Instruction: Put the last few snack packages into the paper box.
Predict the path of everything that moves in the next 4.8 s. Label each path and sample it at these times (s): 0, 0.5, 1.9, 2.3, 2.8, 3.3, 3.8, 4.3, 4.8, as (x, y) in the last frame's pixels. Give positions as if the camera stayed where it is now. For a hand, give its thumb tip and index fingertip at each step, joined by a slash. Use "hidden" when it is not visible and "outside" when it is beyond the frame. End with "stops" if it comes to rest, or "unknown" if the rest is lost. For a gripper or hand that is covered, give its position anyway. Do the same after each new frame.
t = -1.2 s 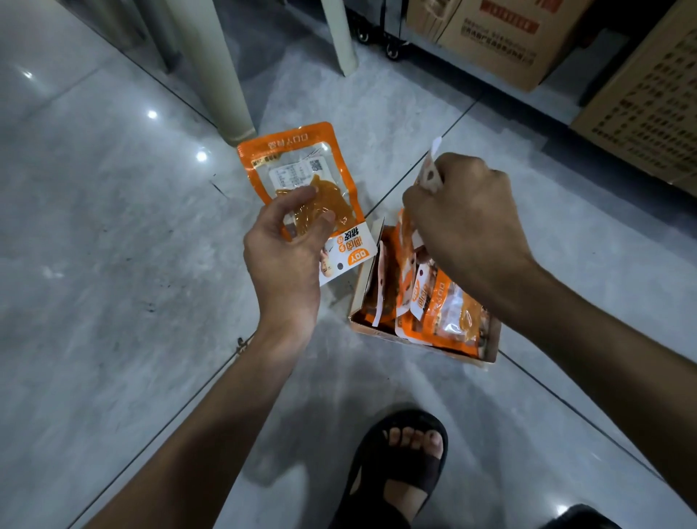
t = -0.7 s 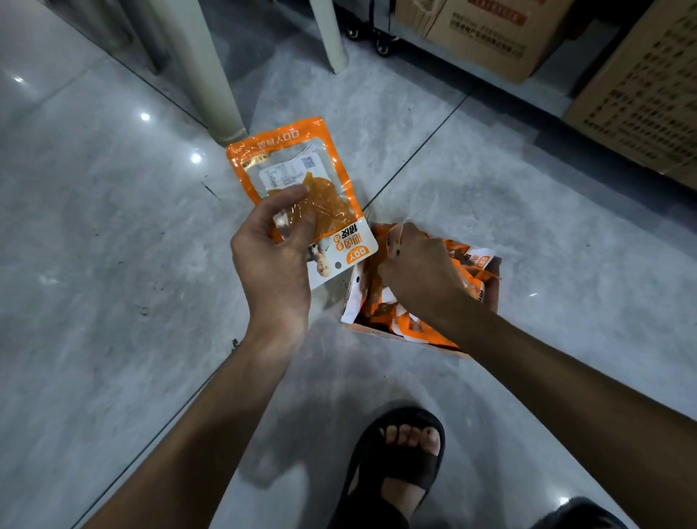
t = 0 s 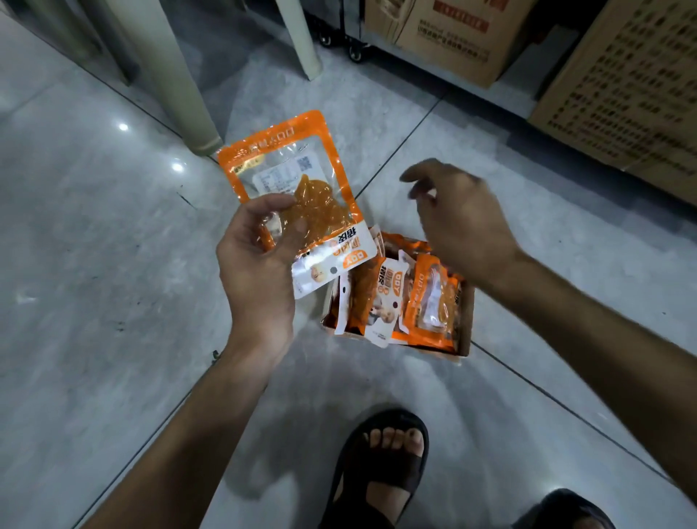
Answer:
orange and white snack packet: (297, 203) (385, 207) (381, 274) (375, 271) hidden hidden hidden hidden hidden
orange and white snack packet: hidden hidden hidden hidden outside outside outside (633, 370) (453, 287)
left hand: (309, 226)/(293, 204) (345, 241)/(299, 196) (386, 290)/(348, 251) (387, 289)/(348, 248) (636, 319)/(607, 247) outside outside (683, 369)/(654, 343) (466, 267)/(451, 267)
right hand: (410, 189)/(402, 167) (399, 165)/(405, 150) (391, 280)/(411, 279) (382, 249)/(384, 251) (661, 364)/(651, 362) outside outside (651, 386)/(651, 374) (464, 309)/(476, 260)

